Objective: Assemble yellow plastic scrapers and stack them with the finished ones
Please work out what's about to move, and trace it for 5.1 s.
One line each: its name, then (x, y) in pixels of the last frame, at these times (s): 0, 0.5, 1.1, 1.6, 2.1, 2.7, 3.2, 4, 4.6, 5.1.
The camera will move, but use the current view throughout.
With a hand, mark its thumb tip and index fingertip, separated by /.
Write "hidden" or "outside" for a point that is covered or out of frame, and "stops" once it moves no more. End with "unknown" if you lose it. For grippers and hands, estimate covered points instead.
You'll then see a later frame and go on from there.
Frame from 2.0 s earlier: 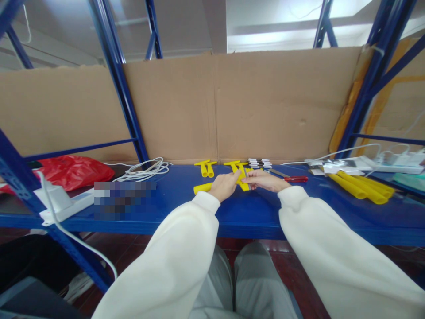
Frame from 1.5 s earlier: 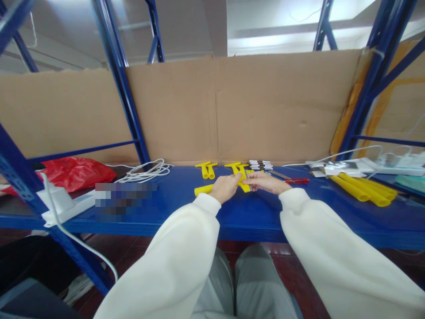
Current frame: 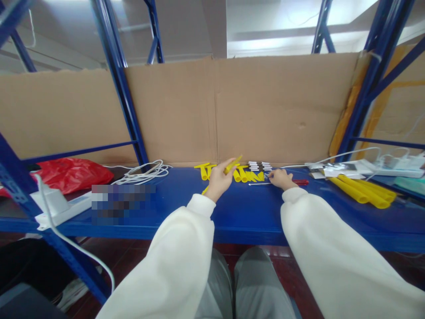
yellow plastic scraper: (222, 175) (224, 194) (224, 196) (224, 197) (225, 198) (225, 198) (225, 197) (221, 195) stops
red-handled screwdriver: (279, 183) (279, 183) (279, 183) (279, 183) (279, 183) (279, 183) (279, 183) (280, 184) (272, 184) (264, 179)
left hand: (233, 167)/(235, 164) (234, 179)/(232, 176) (234, 185)/(236, 183) (234, 185)/(236, 184) (238, 186)/(237, 186) (240, 187)/(240, 186) (239, 185)/(240, 183) (229, 181)/(228, 180) (227, 185)/(228, 183) (228, 185)/(229, 185)
right hand: (270, 178)/(265, 178) (267, 176)/(266, 177) (247, 184)/(248, 185) (243, 192)/(246, 191) (241, 185)/(245, 187) (242, 183)/(246, 185) (240, 180)/(241, 180) (284, 177)/(283, 176) (282, 184)/(277, 183) (274, 181)/(268, 179)

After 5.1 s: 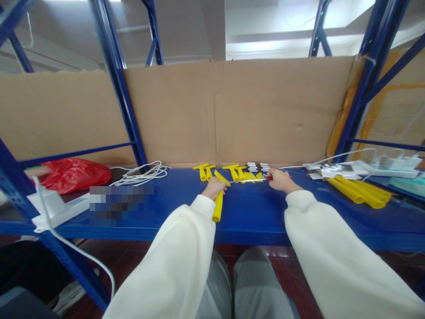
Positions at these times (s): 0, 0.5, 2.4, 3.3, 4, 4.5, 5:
red-handled screwdriver: (263, 180) (262, 180) (253, 183) stops
left hand: (227, 186)/(228, 185) (229, 186)/(228, 185) (218, 185)/(219, 186) stops
right hand: (273, 181)/(266, 179) (272, 181)/(266, 179) (260, 186)/(263, 186) (260, 184)/(262, 182) (258, 185)/(261, 186) stops

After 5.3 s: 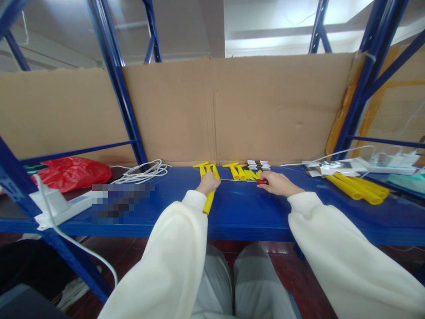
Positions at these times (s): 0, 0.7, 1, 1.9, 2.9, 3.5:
yellow plastic scraper: (211, 192) (211, 192) (212, 192) (211, 192) (213, 192) (216, 177)
left hand: (217, 182)/(217, 184) (218, 183)/(217, 183) (218, 182)/(217, 182) (218, 183)/(218, 183) (221, 180)/(222, 181) (223, 170)/(218, 155)
right hand: (258, 183)/(260, 183) (259, 182)/(260, 181) (259, 183)/(259, 179) (257, 184)/(260, 184) (266, 186)/(265, 186) (269, 173)/(266, 175)

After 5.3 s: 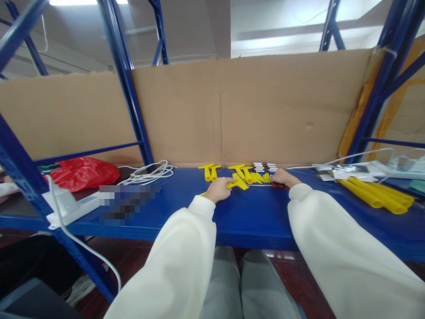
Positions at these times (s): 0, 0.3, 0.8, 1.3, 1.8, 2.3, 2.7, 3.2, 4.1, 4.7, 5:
yellow plastic scraper: (227, 186) (229, 187) (231, 187) (230, 187) (230, 187) (231, 186) (233, 183) (233, 184) (232, 192) stops
left hand: (229, 188)/(236, 180) (229, 190)/(237, 181) (231, 189)/(240, 181) (231, 190)/(240, 182) (230, 189)/(238, 180) (231, 188)/(237, 178) (232, 188)/(242, 181) (230, 189)/(243, 182) (240, 184)/(235, 171) (243, 188)/(240, 175) (241, 187)/(239, 174)
right hand: (268, 179)/(265, 176) (253, 177)/(253, 179) (244, 184)/(244, 186) (243, 185)/(243, 187) (243, 184)/(242, 185) (245, 179)/(245, 174) (245, 181)/(244, 174) (248, 178)/(245, 176) (278, 178)/(274, 181) (276, 177)/(275, 177) (253, 168)/(254, 171)

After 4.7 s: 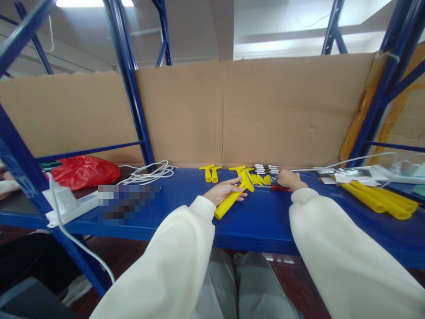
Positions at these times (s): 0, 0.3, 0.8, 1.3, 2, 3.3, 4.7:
yellow plastic scraper: (233, 195) (232, 195) (234, 195) (233, 195) (234, 195) (234, 195) (222, 191)
left hand: (244, 190)/(241, 177) (242, 189)/(241, 176) (244, 188)/(245, 175) (244, 188)/(244, 174) (246, 190)/(247, 174) (247, 189)/(252, 176) (230, 184)/(228, 170)
right hand: (278, 180)/(277, 179) (255, 170)/(255, 173) (244, 174)/(247, 176) (244, 174)/(248, 176) (245, 176)/(246, 177) (246, 177)/(246, 177) (275, 191)/(279, 191)

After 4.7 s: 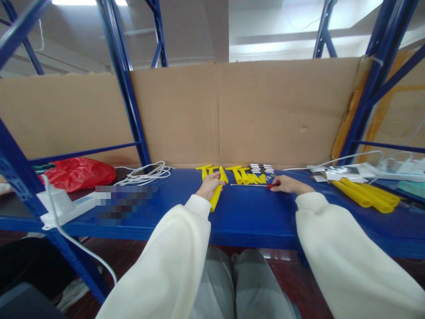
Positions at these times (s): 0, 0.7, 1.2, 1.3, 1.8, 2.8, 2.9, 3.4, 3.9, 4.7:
red-handled screwdriver: (261, 185) (261, 183) (258, 176) stops
right hand: (268, 189)/(272, 189) (270, 186)/(271, 185) (269, 180)/(271, 179) stops

